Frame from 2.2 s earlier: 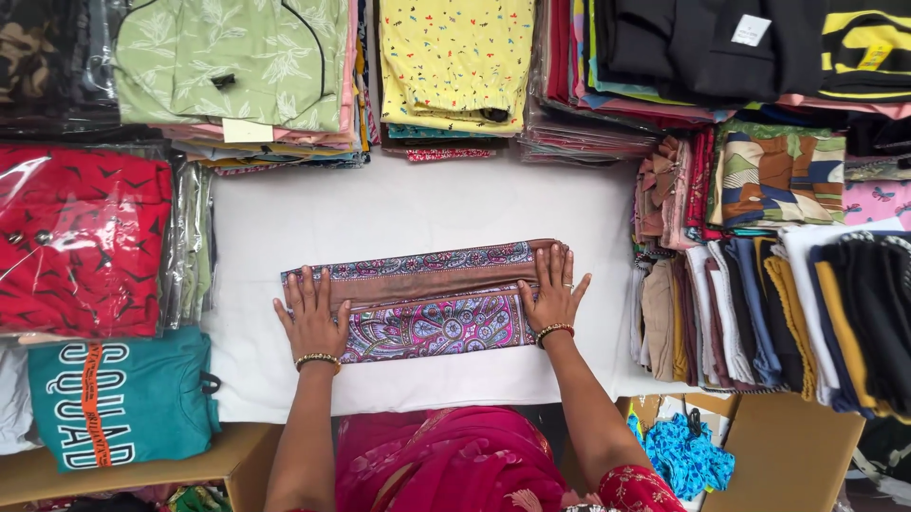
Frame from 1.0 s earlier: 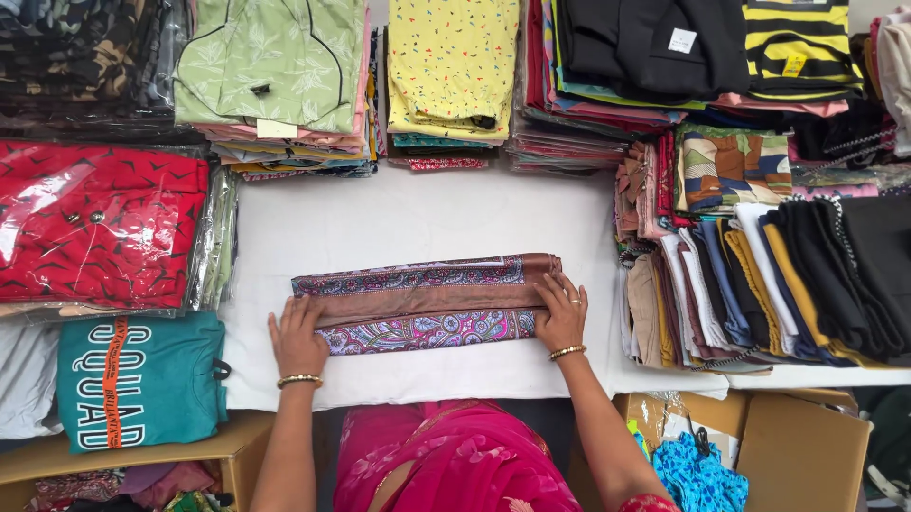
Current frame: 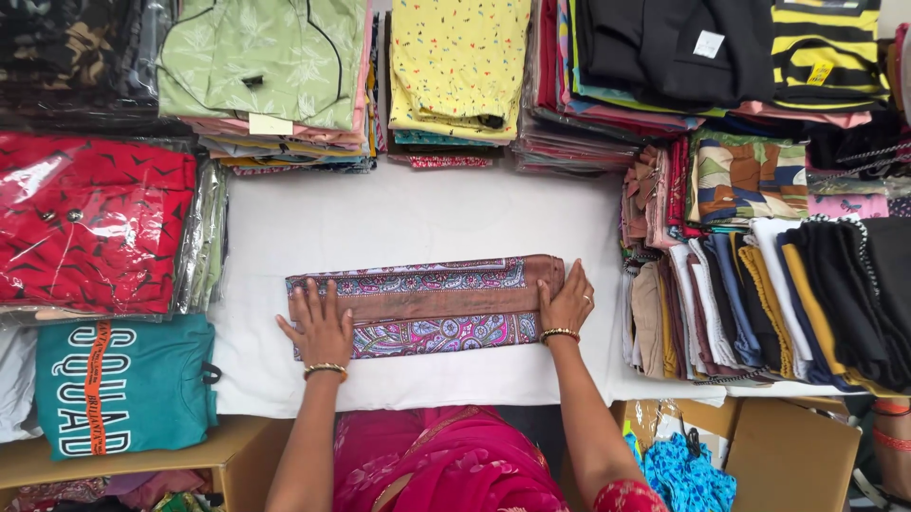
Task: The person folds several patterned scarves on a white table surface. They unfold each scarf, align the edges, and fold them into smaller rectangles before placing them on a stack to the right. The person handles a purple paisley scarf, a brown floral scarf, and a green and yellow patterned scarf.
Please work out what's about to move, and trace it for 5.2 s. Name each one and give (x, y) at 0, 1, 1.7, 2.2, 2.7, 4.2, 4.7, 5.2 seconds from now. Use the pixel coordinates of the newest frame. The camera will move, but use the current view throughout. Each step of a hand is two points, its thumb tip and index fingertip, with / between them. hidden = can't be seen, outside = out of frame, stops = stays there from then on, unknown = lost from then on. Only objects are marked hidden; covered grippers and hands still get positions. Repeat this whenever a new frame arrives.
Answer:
purple paisley scarf: (430, 307) (395, 322) (393, 324) (392, 322) (417, 317) (440, 312) stops
left hand: (348, 310)/(330, 281) (426, 307)/(418, 286) (311, 322)/(272, 312) (325, 320)/(310, 318) (362, 314)/(357, 306) (437, 342)/(440, 286) (438, 330)/(443, 291) (456, 285)/(465, 272)
right hand: (539, 278)/(575, 256) (434, 335)/(441, 306) (423, 351)/(420, 316) (416, 300)/(403, 275) (432, 317)/(430, 297) (438, 325)/(447, 284) (477, 306)/(495, 279) (472, 304)/(484, 285)

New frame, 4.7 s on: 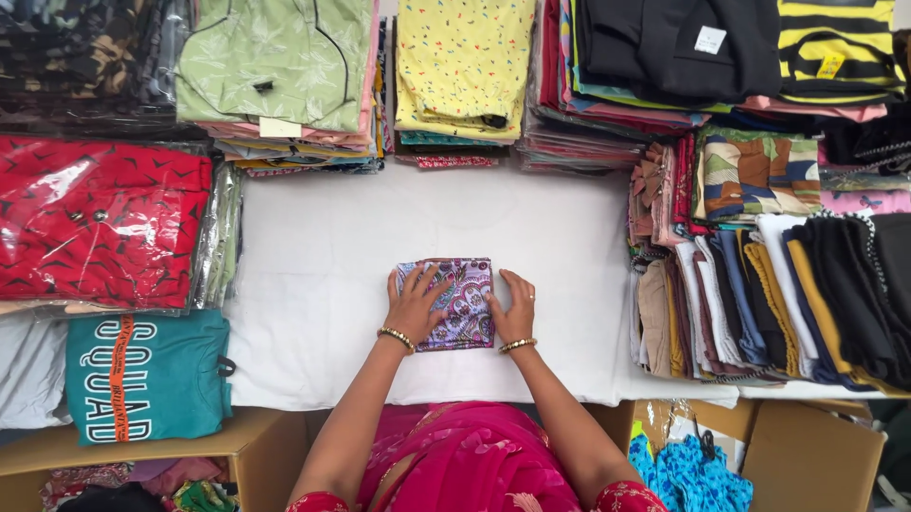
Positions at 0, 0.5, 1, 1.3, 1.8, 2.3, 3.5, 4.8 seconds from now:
purple paisley scarf: (447, 303) (448, 305) (445, 306) (425, 300) (422, 305) (416, 309) (848, 187) (813, 189)
left hand: (445, 319)/(450, 281) (462, 275)/(471, 262) (456, 302)/(457, 286) (432, 295)/(424, 286) (385, 290)/(394, 275) (391, 299)/(380, 287) (771, 183)/(769, 154) (754, 249)/(792, 182)
right hand: (484, 296)/(501, 269) (479, 294)/(491, 276) (465, 304)/(483, 294) (433, 327)/(432, 286) (469, 278)/(441, 282) (443, 304)/(444, 292) (842, 200)/(846, 170) (821, 246)/(785, 172)

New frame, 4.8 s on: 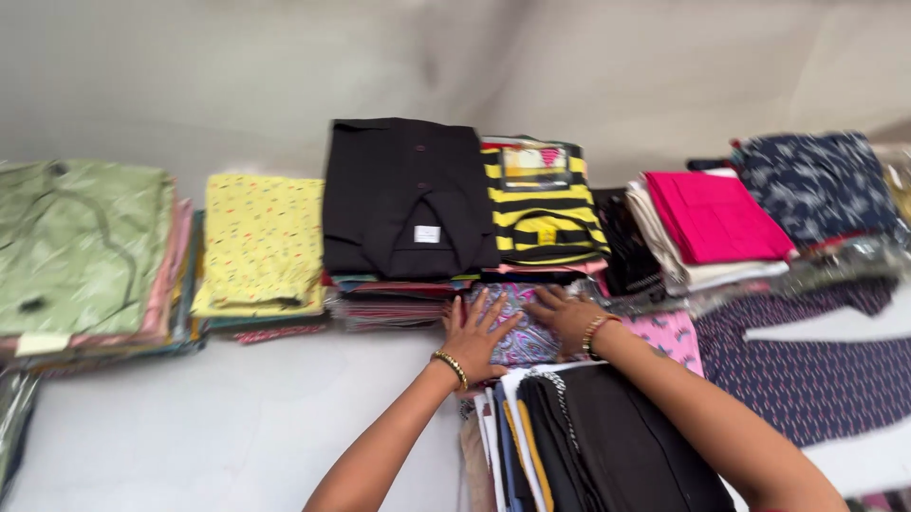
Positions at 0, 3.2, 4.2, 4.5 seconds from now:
purple paisley scarf: (518, 324) (403, 400) stops
right hand: (565, 363)/(523, 302) outside/(262, 501) outside outside

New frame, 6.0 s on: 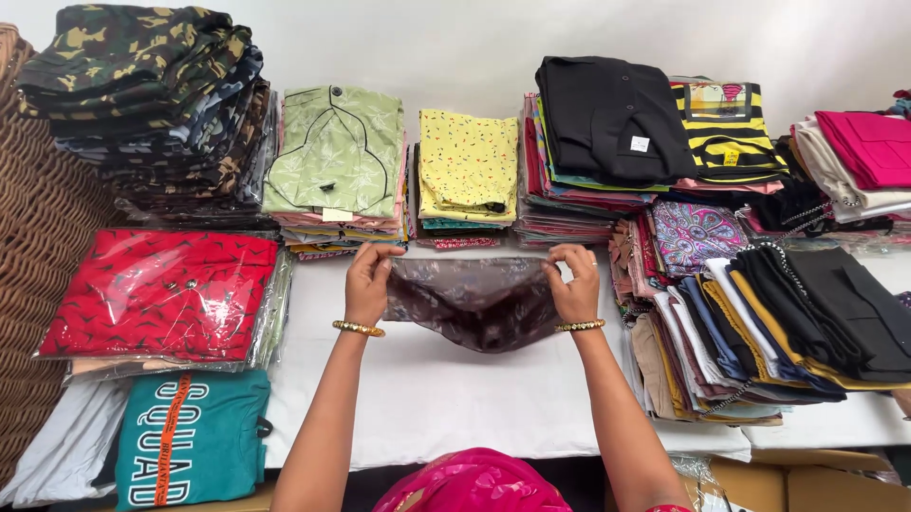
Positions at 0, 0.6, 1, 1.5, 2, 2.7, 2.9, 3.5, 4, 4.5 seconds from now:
brown floral scarf: (473, 300) (446, 286) (449, 243) (445, 348) (408, 361) (437, 380) (451, 382) (456, 375) (436, 372) (419, 378)
left hand: (393, 262)/(401, 255) (359, 250)/(369, 242) (306, 202)/(317, 187) (346, 404)/(361, 395) (334, 406)/(342, 397) (476, 380)/(481, 366) (433, 313)/(436, 309) (416, 316)/(410, 312) (438, 304)/(437, 292) (460, 315)/(463, 310)
right hand: (546, 263)/(552, 260) (574, 213)/(569, 216) (643, 209)/(637, 212) (549, 388)/(551, 388) (538, 362)/(535, 362) (583, 350)/(584, 344) (593, 363)/(592, 356) (589, 353)/(588, 348) (526, 346)/(518, 338) (473, 316)/(473, 306)

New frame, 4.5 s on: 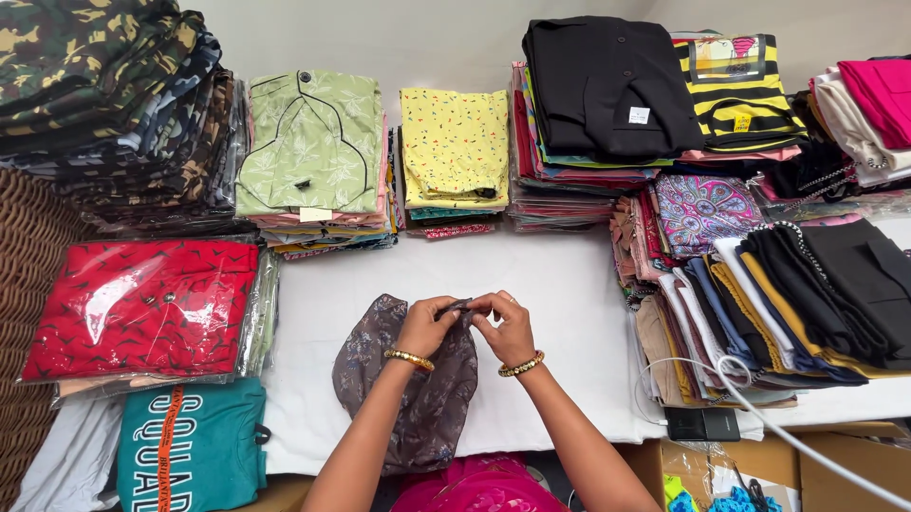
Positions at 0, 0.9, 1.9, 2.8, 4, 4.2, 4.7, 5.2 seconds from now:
brown floral scarf: (417, 384) (415, 374) (481, 331) (488, 339) (497, 338) (496, 340) (463, 333) (431, 330)
left hand: (458, 313)/(462, 307) (471, 321)/(463, 293) (410, 362)/(414, 315) (431, 331)/(430, 331) (463, 431)/(462, 417) (448, 408)/(443, 399) (366, 349)/(360, 347) (303, 325)/(301, 319)
right hand: (471, 317)/(470, 307) (479, 305)/(478, 300) (604, 256)/(612, 257) (624, 270)/(632, 272) (626, 275)/(635, 277) (630, 277)/(638, 278) (620, 287)/(626, 280) (620, 287)/(617, 282)

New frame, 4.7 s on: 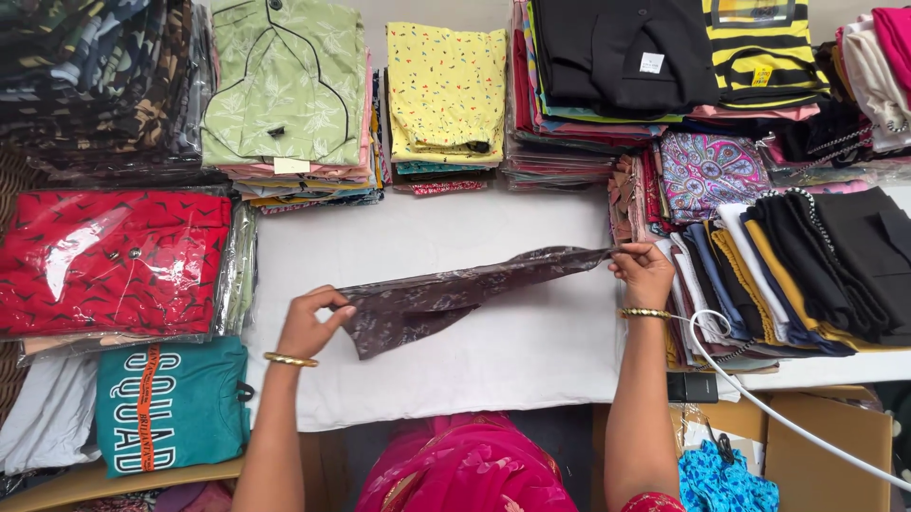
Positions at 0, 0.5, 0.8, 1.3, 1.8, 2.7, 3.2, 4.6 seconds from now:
brown floral scarf: (453, 296) (418, 293) (410, 300) (409, 296) (403, 283) (398, 290) (399, 302) (474, 252)
left hand: (352, 310)/(345, 308) (282, 285)/(280, 279) (260, 283)/(255, 275) (237, 286)/(230, 275) (227, 284)/(218, 274) (216, 281)/(209, 276) (214, 283)/(206, 275) (334, 310)/(332, 304)
right hand: (618, 252)/(624, 245) (619, 252)/(616, 247) (601, 257)/(602, 250) (589, 269)/(592, 260) (593, 263)/(592, 264) (590, 269)/(592, 264) (587, 271)/(589, 262) (602, 295)/(603, 289)

